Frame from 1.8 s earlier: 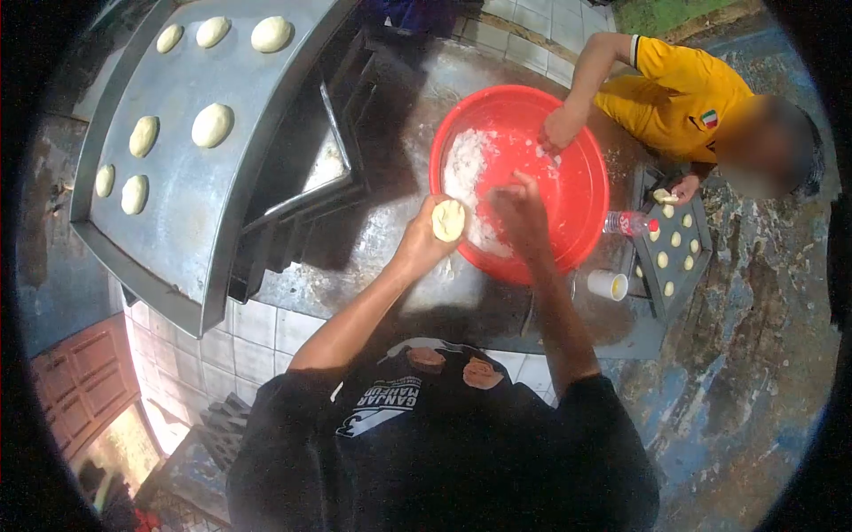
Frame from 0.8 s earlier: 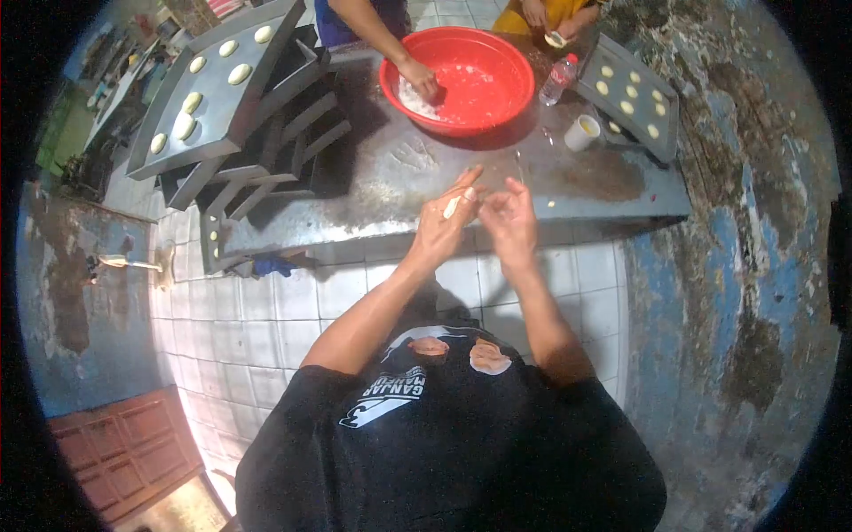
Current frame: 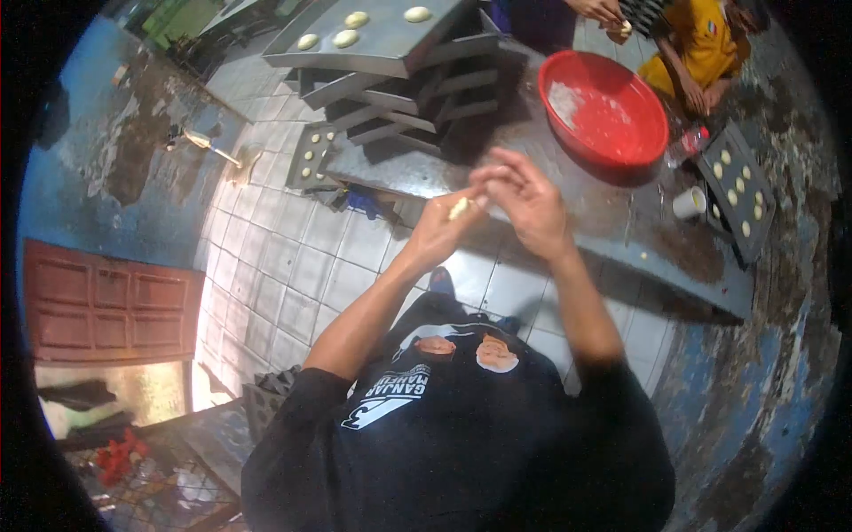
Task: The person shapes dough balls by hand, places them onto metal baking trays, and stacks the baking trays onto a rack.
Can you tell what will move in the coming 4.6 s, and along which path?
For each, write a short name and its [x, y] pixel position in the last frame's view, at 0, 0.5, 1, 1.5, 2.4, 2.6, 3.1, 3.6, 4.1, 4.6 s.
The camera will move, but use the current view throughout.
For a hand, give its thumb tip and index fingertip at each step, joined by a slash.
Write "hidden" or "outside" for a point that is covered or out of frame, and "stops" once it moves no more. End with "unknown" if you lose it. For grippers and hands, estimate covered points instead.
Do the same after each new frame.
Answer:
pale dough ball: [459, 207] [348, 105] [388, 39] stops
pale dough ball: [357, 19] [357, 19] [357, 19] [357, 19] [464, 133] [544, 182] [542, 181] [527, 108] [542, 103] [548, 105]
left hand: [485, 207]/[493, 185] [326, 78]/[358, 65] [262, 122]/[263, 111] [272, 116]/[277, 103] [422, 101]/[441, 112] [530, 145]/[535, 168] [556, 182]/[559, 168] [543, 109]/[539, 99] [559, 98]/[553, 86] [562, 96]/[555, 84]
right hand: [481, 199]/[487, 163] [340, 81]/[345, 95] [360, 31]/[380, 21] [340, 41]/[361, 24] [430, 131]/[437, 115] [536, 179]/[539, 171] [558, 149]/[558, 142] [573, 118]/[574, 117] [574, 123]/[578, 123] [593, 123]/[593, 124]

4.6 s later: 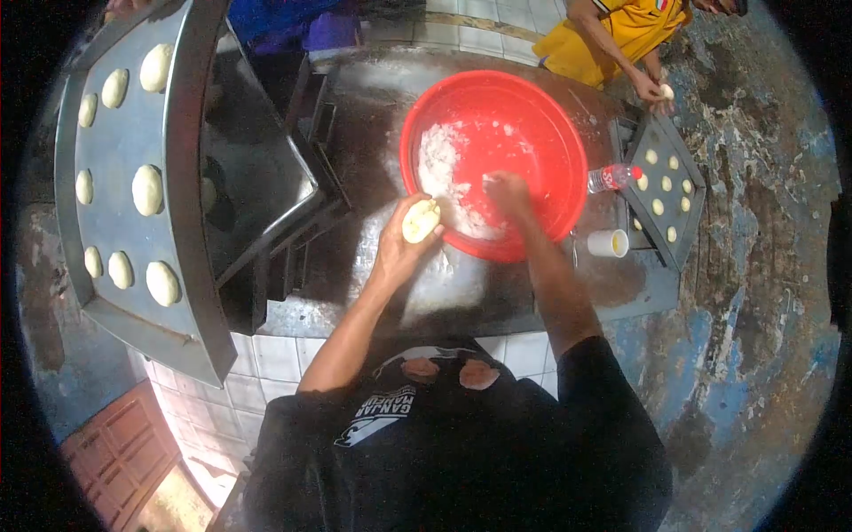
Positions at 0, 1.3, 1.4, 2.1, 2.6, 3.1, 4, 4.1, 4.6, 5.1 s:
pale dough ball: [421, 221] [491, 333] [482, 361] [469, 457] [426, 477] [433, 501] [127, 189] [137, 169] [138, 174] [140, 179]
left hand: [441, 230]/[427, 202] [504, 361]/[503, 326] [500, 382]/[494, 348] [487, 474]/[494, 451] [450, 488]/[444, 467] outside/[459, 490] [126, 378]/[109, 356] [132, 374]/[116, 358] [106, 374]/[89, 351] [122, 378]/[85, 334]
right hand: [485, 185]/[484, 182] [506, 345]/[519, 314] [498, 392]/[501, 374] [485, 471]/[509, 450] [442, 493]/[443, 485] [430, 521]/[434, 493] [111, 200]/[112, 165] [125, 189]/[129, 158] [109, 191]/[121, 141] [163, 394]/[144, 372]

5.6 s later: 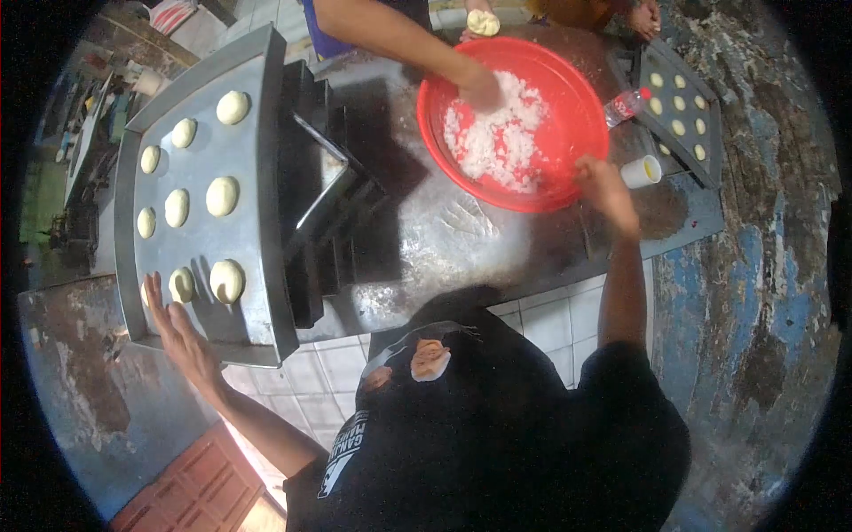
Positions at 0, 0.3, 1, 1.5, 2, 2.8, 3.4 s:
metal baking tray: [193, 206] [193, 206] [193, 206] [193, 206] [193, 206] [172, 378] [213, 312]
left hand: [170, 301]/[146, 275] [176, 290]/[156, 270] [187, 313]/[160, 286] [174, 412]/[158, 384] [184, 403]/[170, 385] [210, 440]/[208, 434] [219, 344]/[223, 340]
right hand: [573, 177]/[577, 168] [551, 149]/[555, 142] [508, 136]/[517, 101] [179, 274]/[158, 263] [251, 355]/[263, 303] [222, 423]/[207, 390] [239, 340]/[234, 326]

